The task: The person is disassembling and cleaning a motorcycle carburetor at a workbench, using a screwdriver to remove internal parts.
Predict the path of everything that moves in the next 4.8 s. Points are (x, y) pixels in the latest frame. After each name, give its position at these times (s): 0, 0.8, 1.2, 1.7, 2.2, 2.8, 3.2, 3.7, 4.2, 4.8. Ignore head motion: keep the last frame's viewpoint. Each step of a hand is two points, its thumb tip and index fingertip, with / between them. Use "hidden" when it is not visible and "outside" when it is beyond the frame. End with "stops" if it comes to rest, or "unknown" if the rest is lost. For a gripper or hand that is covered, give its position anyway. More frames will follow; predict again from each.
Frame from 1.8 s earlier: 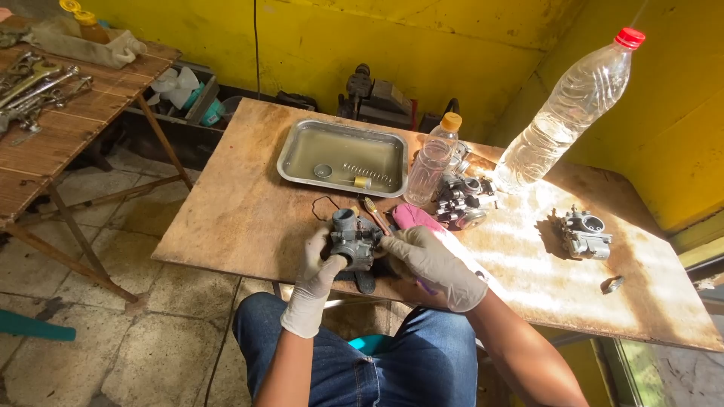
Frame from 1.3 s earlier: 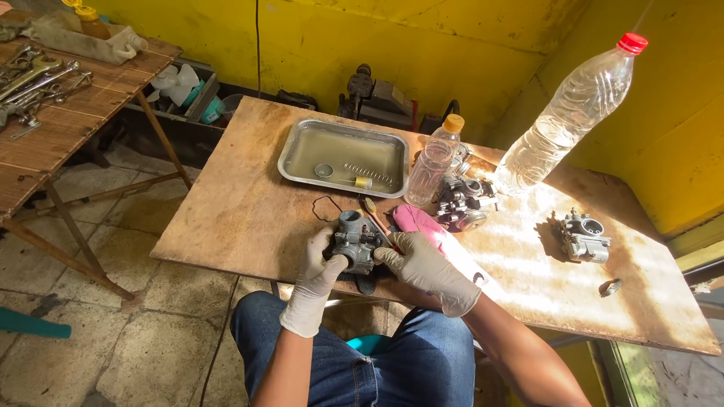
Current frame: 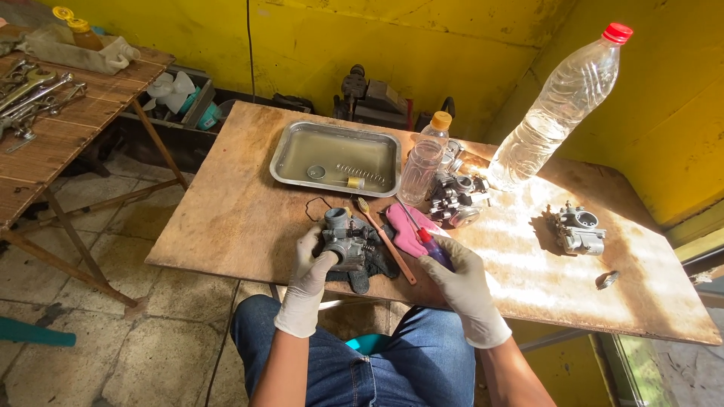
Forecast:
grey metal carburetor: (344, 240) (332, 234) stops
purple-handled screwdriver: (429, 243) (426, 274) (424, 270) (425, 265) (417, 232) (417, 227) (419, 232) (420, 235) (420, 238) (420, 227)
left hand: (342, 254)/(331, 227) (319, 235)/(326, 217) (324, 236)/(329, 220) (323, 238)/(325, 221) (326, 223)/(316, 215) (320, 224)/(316, 216) (323, 228)/(317, 219) (329, 229)/(323, 216) stops
right hand: (415, 257)/(423, 235) (438, 287)/(437, 269) (436, 281)/(434, 266) (440, 278)/(438, 259) (452, 232)/(470, 218) (445, 228)/(466, 195) (444, 228)/(458, 201) (445, 232)/(454, 230) (432, 231)/(453, 231) (431, 224)/(440, 215)

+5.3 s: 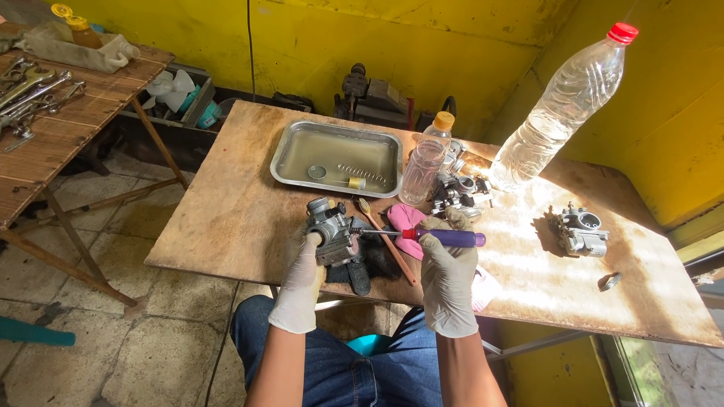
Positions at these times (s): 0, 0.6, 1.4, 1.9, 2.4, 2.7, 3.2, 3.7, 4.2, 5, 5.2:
grey metal carburetor: (333, 234) (332, 233) (336, 234) (340, 235) (340, 232) (339, 234) (338, 233) (339, 235) (338, 235) (348, 237) (349, 237)
purple-handled screwdriver: (424, 235) (426, 238) (446, 238) (385, 230) (405, 224) (389, 178) (379, 163) (387, 233) (400, 226) (408, 232) (404, 236)
left hand: (332, 229)/(326, 217) (338, 228)/(335, 216) (343, 234)/(339, 219) (344, 234)/(336, 214) (334, 241)/(329, 225) (344, 234)/(336, 215) (338, 230)/(334, 216) (341, 235)/(333, 214) (344, 231)/(342, 217) (359, 241)/(348, 219) (354, 236)/(347, 215)
right hand: (416, 231)/(447, 209) (417, 228)/(434, 224) (417, 232)/(419, 225) (361, 240)/(363, 234) (374, 235)/(378, 228) (362, 191)/(368, 195) (354, 172)/(357, 171) (366, 243)/(371, 238) (382, 231)/(385, 217) (396, 239)/(395, 219) (398, 248)/(396, 229)

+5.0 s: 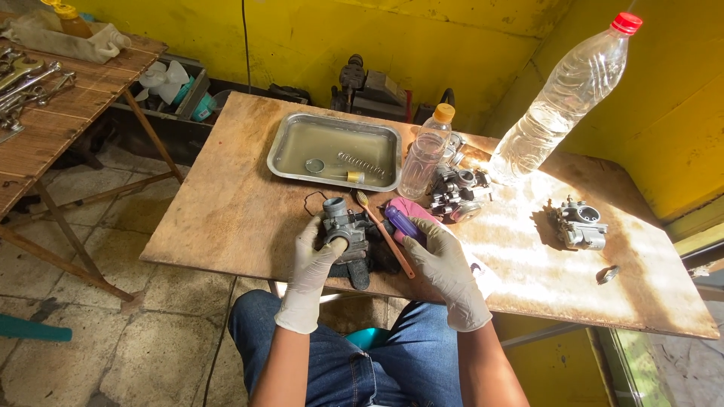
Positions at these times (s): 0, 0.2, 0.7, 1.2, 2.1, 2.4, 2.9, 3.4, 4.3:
grey metal carburetor: (345, 232) (347, 231) (338, 231) (329, 227) (343, 222) (350, 221) (346, 239) stops
purple-handled screwdriver: (406, 226) (402, 231) (414, 221) (403, 236) (386, 229) (398, 222) (406, 216) (414, 201) (398, 186)
left hand: (356, 235)/(345, 213) (351, 230)/(344, 209) (344, 227)/(334, 207) (314, 214)/(322, 210) (331, 228)/(324, 195) (302, 225)/(309, 190) (357, 232)/(341, 208) (361, 235)/(344, 216) (359, 232)/(342, 217)
right hand: (394, 234)/(393, 213) (396, 242)/(394, 224) (402, 231)/(406, 215) (378, 244)/(383, 236) (340, 238)/(360, 230) (351, 233)/(371, 216) (377, 214)/(384, 212) (416, 172)/(412, 179) (367, 182)/(400, 144)

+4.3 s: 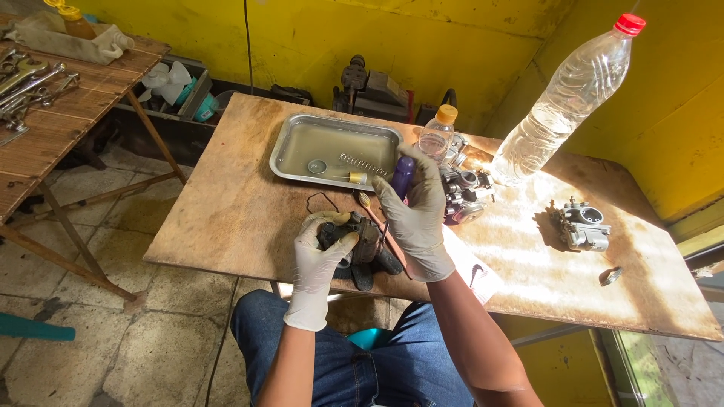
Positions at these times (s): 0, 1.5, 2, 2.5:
purple-handled screwdriver: (399, 187) (408, 225) (402, 211) (413, 182)
left hand: (361, 233)/(343, 218) (351, 232)/(348, 233) (340, 228)/(340, 228) (343, 225)/(340, 230)
right hand: (369, 182)/(401, 145) (429, 190)/(438, 202) (423, 169)/(420, 198) (416, 151)/(411, 171)

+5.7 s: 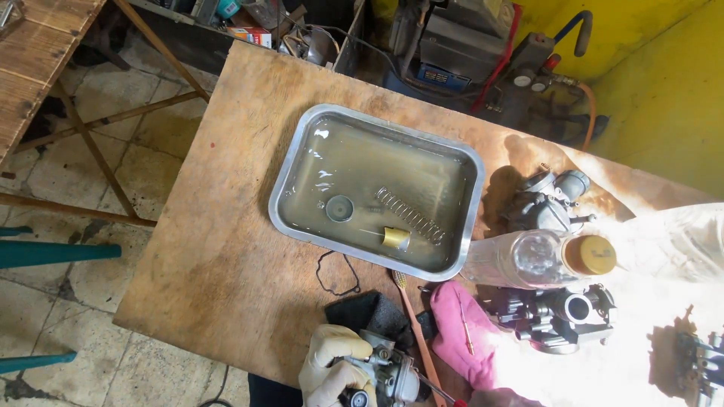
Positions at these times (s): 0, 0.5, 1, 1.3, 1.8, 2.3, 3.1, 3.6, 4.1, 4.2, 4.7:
grey metal carburetor: (385, 373) (381, 369) (388, 383) (378, 376) (372, 383) (369, 383) (369, 378) (370, 373) (376, 360) (376, 355) (373, 375)
left hand: (366, 366)/(359, 387) (358, 370)/(369, 391) (365, 385)/(363, 389) (349, 379)/(355, 380) (346, 371)/(350, 378) (349, 365)/(350, 363) (354, 360)/(355, 358) (355, 356)/(356, 353) (358, 342)/(360, 343) (358, 339)/(358, 343) (358, 355)/(355, 357)

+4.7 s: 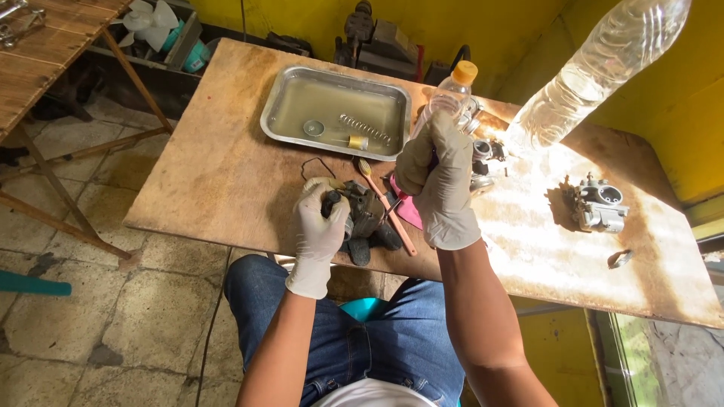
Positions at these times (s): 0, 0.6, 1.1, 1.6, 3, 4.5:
purple-handled screwdriver: (407, 196) (427, 188) (420, 178) (432, 174) (441, 187) (370, 168)
left hand: (342, 198)/(340, 203) (338, 199)/(339, 203) (341, 200)/(341, 204) (340, 199)/(340, 202) (318, 183)/(336, 187) (352, 169)/(333, 136)
right hand: (439, 117)/(435, 161) (442, 135)/(445, 154) (448, 126)/(426, 141) (474, 118)/(453, 156) (417, 200)/(425, 177) (380, 191)/(373, 159)

